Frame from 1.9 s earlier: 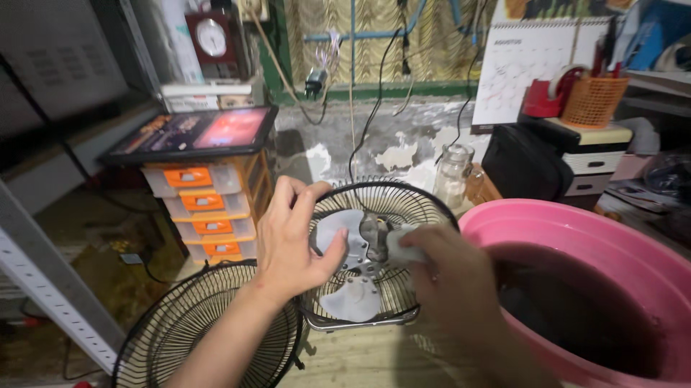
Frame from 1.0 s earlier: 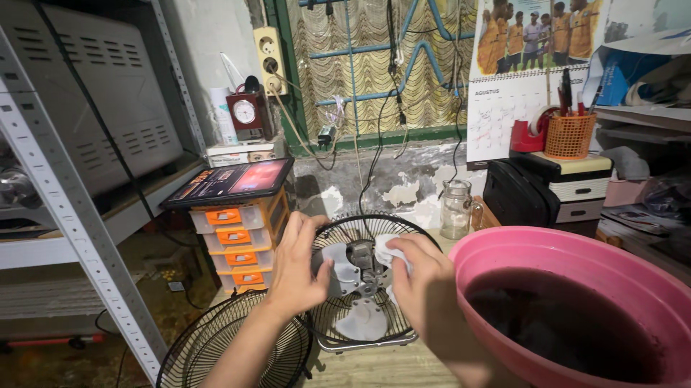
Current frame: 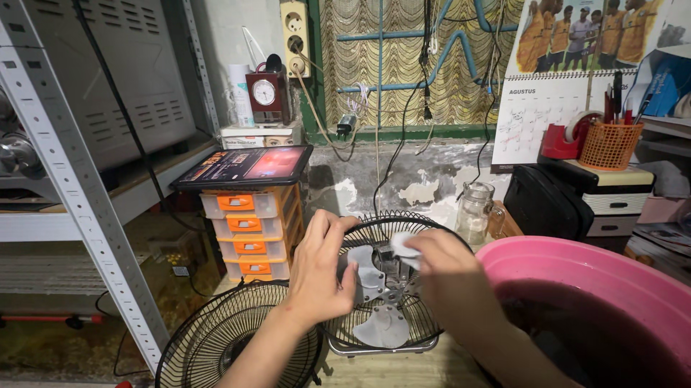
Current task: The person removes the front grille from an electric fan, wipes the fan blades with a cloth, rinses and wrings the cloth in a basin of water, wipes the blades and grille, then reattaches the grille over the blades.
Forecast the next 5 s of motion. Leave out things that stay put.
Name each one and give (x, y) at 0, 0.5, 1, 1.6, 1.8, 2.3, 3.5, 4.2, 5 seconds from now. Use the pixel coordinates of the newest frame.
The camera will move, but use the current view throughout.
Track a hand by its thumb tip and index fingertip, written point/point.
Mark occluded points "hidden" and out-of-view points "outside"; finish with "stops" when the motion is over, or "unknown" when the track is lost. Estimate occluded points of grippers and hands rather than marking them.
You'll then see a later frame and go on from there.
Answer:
white cleaning cloth: (405, 247) (394, 268) (379, 248) (379, 252) (398, 252) (409, 254) (408, 248) (412, 246) (419, 241)
right hand: (424, 260)/(410, 242) (421, 282)/(396, 273) (401, 268)/(382, 247) (410, 273)/(381, 252) (422, 273)/(401, 252) (416, 302)/(395, 275) (403, 297)/(393, 269) (413, 298)/(416, 274) (418, 277)/(420, 256)

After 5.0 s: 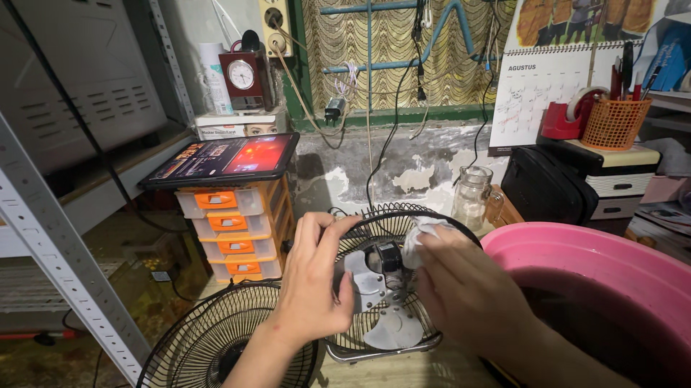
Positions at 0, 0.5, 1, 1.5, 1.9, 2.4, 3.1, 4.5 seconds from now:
white cleaning cloth: (421, 237) (408, 239) (394, 244) (384, 241) (379, 235) (394, 231) (378, 239) (372, 248)
left hand: (342, 276)/(352, 218) (341, 272)/(351, 214) (339, 278)/(352, 217) (337, 282)/(353, 218) (334, 290)/(352, 214) (337, 299)/(356, 215) stops
right hand: (422, 277)/(423, 253) (414, 310)/(404, 273) (404, 273)/(383, 246) (404, 266)/(380, 248) (382, 283)/(374, 275) (410, 272)/(410, 263) (394, 285)/(385, 276) (401, 274)/(368, 257)

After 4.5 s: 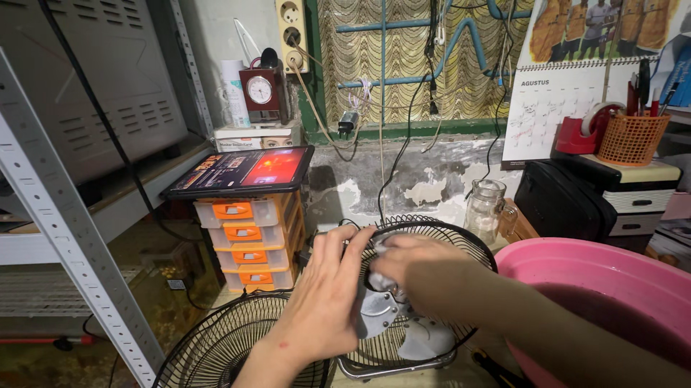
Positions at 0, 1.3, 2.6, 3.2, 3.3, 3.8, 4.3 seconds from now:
black electric fan with silver blades: (404, 297) (392, 290) (369, 310) (375, 301) (378, 300) (379, 300) (385, 294)
white cleaning cloth: (384, 261) (392, 238) hidden (458, 226) (459, 221) (436, 233) (413, 244)
left hand: (348, 314)/(367, 228) (365, 303)/(366, 222) (371, 280)/(355, 247) (373, 286)/(363, 232) (372, 290)/(370, 232) (379, 281)/(369, 230) (378, 287)/(372, 236)
right hand: (414, 288)/(381, 270) (397, 275)/(405, 265) (454, 254)/(444, 242) (443, 287)/(432, 277) (451, 282)/(449, 270) (447, 258)/(446, 240) (440, 279)/(437, 259)

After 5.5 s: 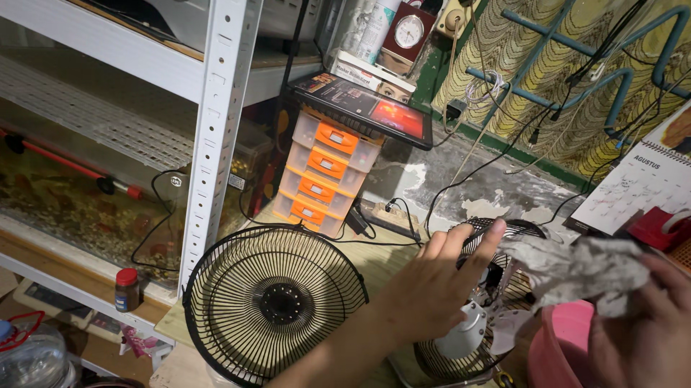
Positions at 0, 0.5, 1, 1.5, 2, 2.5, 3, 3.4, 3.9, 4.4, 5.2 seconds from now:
black electric fan with silver blades: (488, 296) (481, 293) (478, 283) (473, 279) (476, 275) (477, 277) (475, 277) (474, 277) (479, 278) (475, 279) (480, 289)
white cleaning cloth: (578, 269) (615, 343) (530, 359) (539, 361) (480, 300) (485, 313) (482, 327) (507, 327) (472, 295) (474, 300) (551, 354)
left hand: (464, 314)/(495, 225) (477, 344)/(474, 222) (461, 323)/(466, 228) (465, 307)/(418, 227) (464, 306)/(409, 240) (463, 307)/(407, 249) (456, 315)/(409, 257) (462, 309)/(409, 257) (453, 322)/(418, 265) (453, 316)/(418, 266) (454, 295)/(430, 243)
right hand: (597, 302)/(608, 268) (564, 305)/(598, 289) (549, 368)/(574, 354) (542, 355)/(582, 347) (472, 306)/(484, 286) (489, 321)/(488, 293) (488, 341)/(487, 309) (529, 331)/(547, 321) (465, 304)/(478, 292) (471, 316)/(479, 295) (594, 330)/(614, 322)

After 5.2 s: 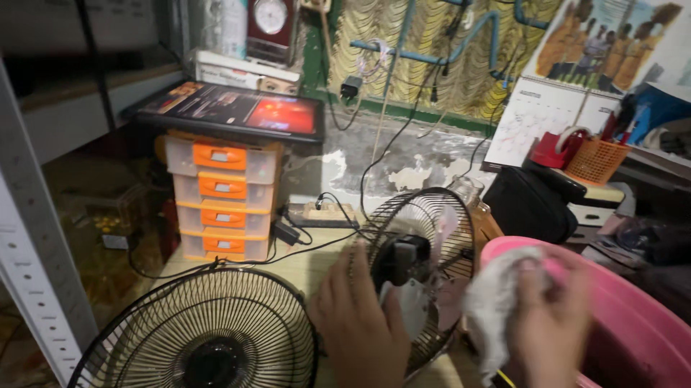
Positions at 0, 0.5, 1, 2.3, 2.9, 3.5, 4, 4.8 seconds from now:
black electric fan with silver blades: (417, 272) (411, 273) (403, 273) (389, 261) (403, 259) (392, 259) stops
white cleaning cloth: (499, 302) (438, 282) (395, 332) (366, 337) (446, 280) (461, 281) (376, 320) (396, 298)
left hand: (395, 285)/(357, 241) (367, 258)/(341, 231) (335, 248)/(329, 226) (327, 208)/(326, 188) (398, 273)/(380, 241) (380, 276)/(361, 262) (369, 258)/(371, 245) (361, 282)/(363, 264)
right hand: (527, 267)/(540, 253) (447, 290)/(453, 260) (412, 342)/(405, 319) (385, 338)/(382, 313) (453, 276)/(449, 262) (462, 285)/(465, 270) (372, 327)/(385, 295) (364, 333)/(385, 293)

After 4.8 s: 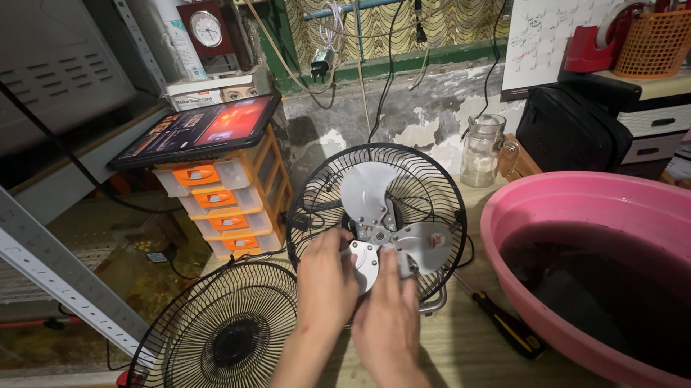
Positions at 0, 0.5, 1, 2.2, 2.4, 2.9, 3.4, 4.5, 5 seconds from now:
black electric fan with silver blades: (377, 231) (377, 231) (377, 230) (378, 231) (379, 231) (378, 231) (380, 232) (375, 229) (372, 217)
white cleaning cloth: (401, 265) (392, 271) (385, 273) (365, 261) (352, 276) (392, 254) (431, 254) (464, 196) (473, 182)
left hand: (350, 257)/(347, 241) (336, 255)/(342, 239) (343, 256)/(342, 240) (341, 204)/(351, 187) (339, 211)/(346, 193) (340, 258)/(346, 246) (316, 211)/(316, 202) (348, 152)/(340, 151) (346, 154)/(346, 145)
right hand: (371, 303)/(388, 262) (365, 302)/(385, 258) (364, 317)/(355, 292) (332, 307)/(350, 256) (336, 312)/(373, 255) (377, 294)/(392, 253) (447, 230)/(450, 225) (474, 112)/(468, 110) (484, 102)/(477, 99)

